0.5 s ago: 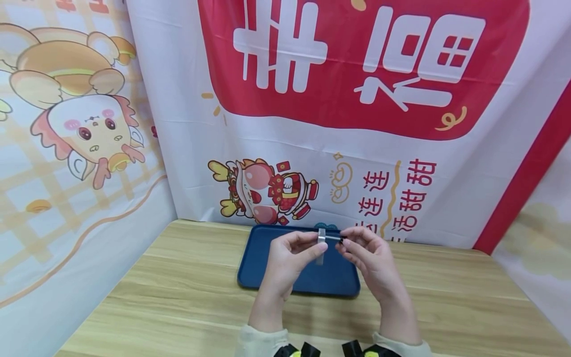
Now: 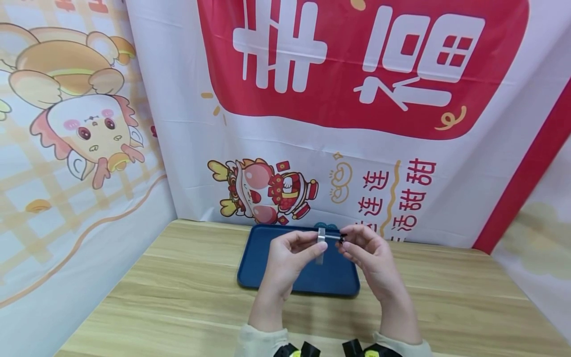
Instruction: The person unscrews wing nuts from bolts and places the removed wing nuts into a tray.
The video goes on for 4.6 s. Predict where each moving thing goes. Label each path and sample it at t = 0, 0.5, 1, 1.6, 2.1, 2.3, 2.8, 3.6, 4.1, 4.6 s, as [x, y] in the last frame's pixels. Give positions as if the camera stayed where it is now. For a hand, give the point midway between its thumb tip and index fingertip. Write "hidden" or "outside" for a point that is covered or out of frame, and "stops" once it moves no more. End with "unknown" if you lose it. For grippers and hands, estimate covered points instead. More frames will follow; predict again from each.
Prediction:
right hand: [338, 237] [337, 235] [337, 235] [348, 231] [343, 233] [342, 233] [338, 236] [340, 235] [348, 232] [341, 235]

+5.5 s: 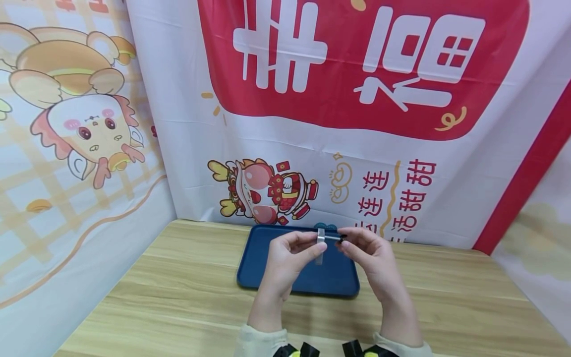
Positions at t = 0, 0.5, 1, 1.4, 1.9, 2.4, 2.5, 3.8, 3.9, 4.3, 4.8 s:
right hand: [336, 236] [335, 237] [348, 229] [341, 230] [338, 231] [336, 234] [336, 234] [346, 229] [345, 229] [338, 231] [337, 234]

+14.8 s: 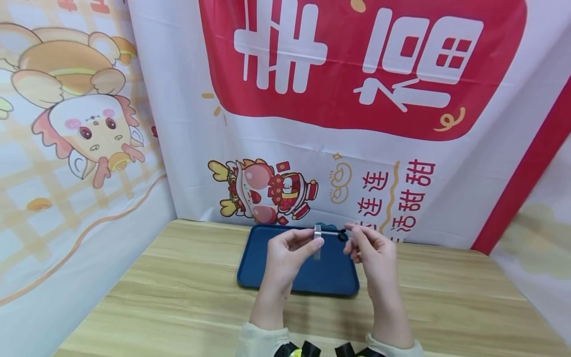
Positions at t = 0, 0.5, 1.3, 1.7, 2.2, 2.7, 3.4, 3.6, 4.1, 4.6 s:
right hand: [345, 227] [341, 229] [337, 230] [336, 230] [336, 231] [337, 234] [339, 236] [337, 237] [337, 237] [333, 243]

